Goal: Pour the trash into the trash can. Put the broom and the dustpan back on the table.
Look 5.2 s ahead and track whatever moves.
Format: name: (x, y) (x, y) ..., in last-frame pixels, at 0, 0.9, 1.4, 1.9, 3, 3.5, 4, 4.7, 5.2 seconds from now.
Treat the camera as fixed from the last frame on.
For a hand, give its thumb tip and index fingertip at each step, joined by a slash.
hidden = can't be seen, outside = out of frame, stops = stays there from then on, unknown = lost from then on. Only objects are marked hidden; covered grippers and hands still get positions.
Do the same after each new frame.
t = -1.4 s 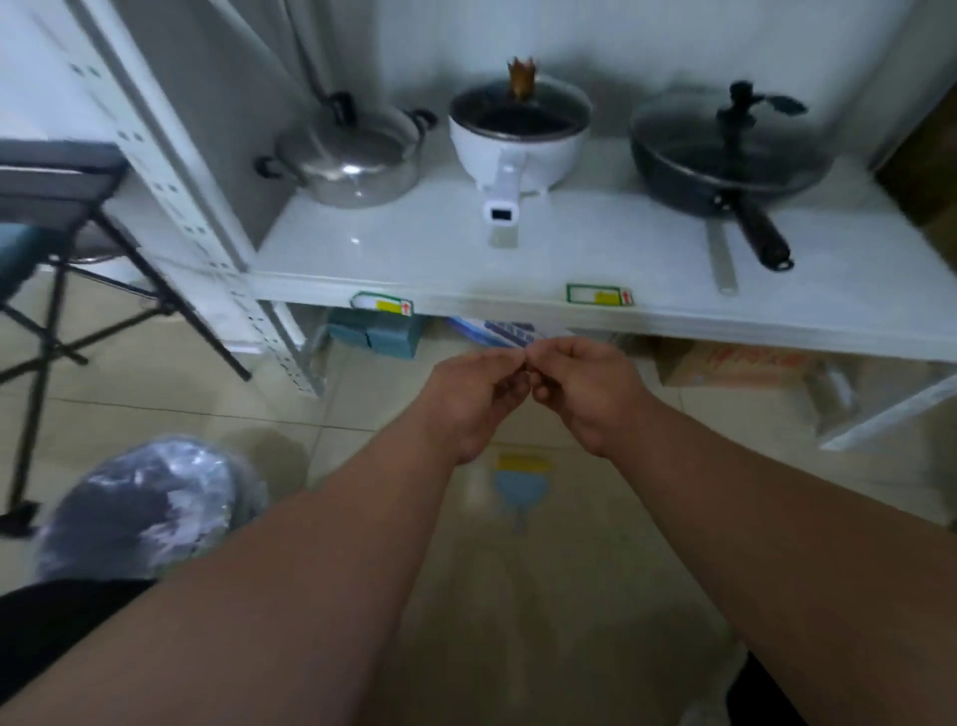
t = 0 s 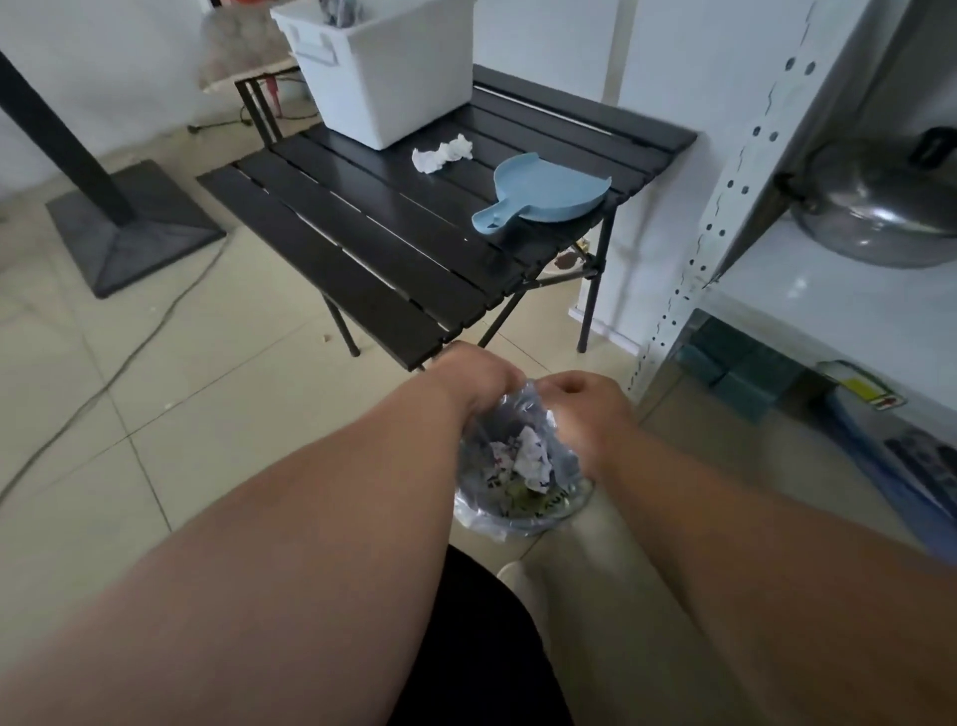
small blue hand broom with yellow bristles: (870, 661) (870, 661) (856, 651) (885, 618) (828, 12) (526, 15) (535, 126) (535, 147) (529, 181)
left hand: (526, 378)/(513, 377) (891, 586)/(874, 568) (822, 621)/(805, 603) (852, 594)/(852, 596) (650, 90)/(652, 96) (436, 66)/(435, 70) (494, 189)/(498, 171) (499, 227)/(483, 217) (502, 226)/(476, 224)
right hand: (538, 393)/(535, 393) (949, 591)/(938, 575) (879, 666)/(895, 679) (905, 631)/(929, 633) outside/(955, 64) (597, 66)/(601, 61) (566, 154)/(573, 152) (551, 172)/(551, 173) (565, 175)/(590, 181)

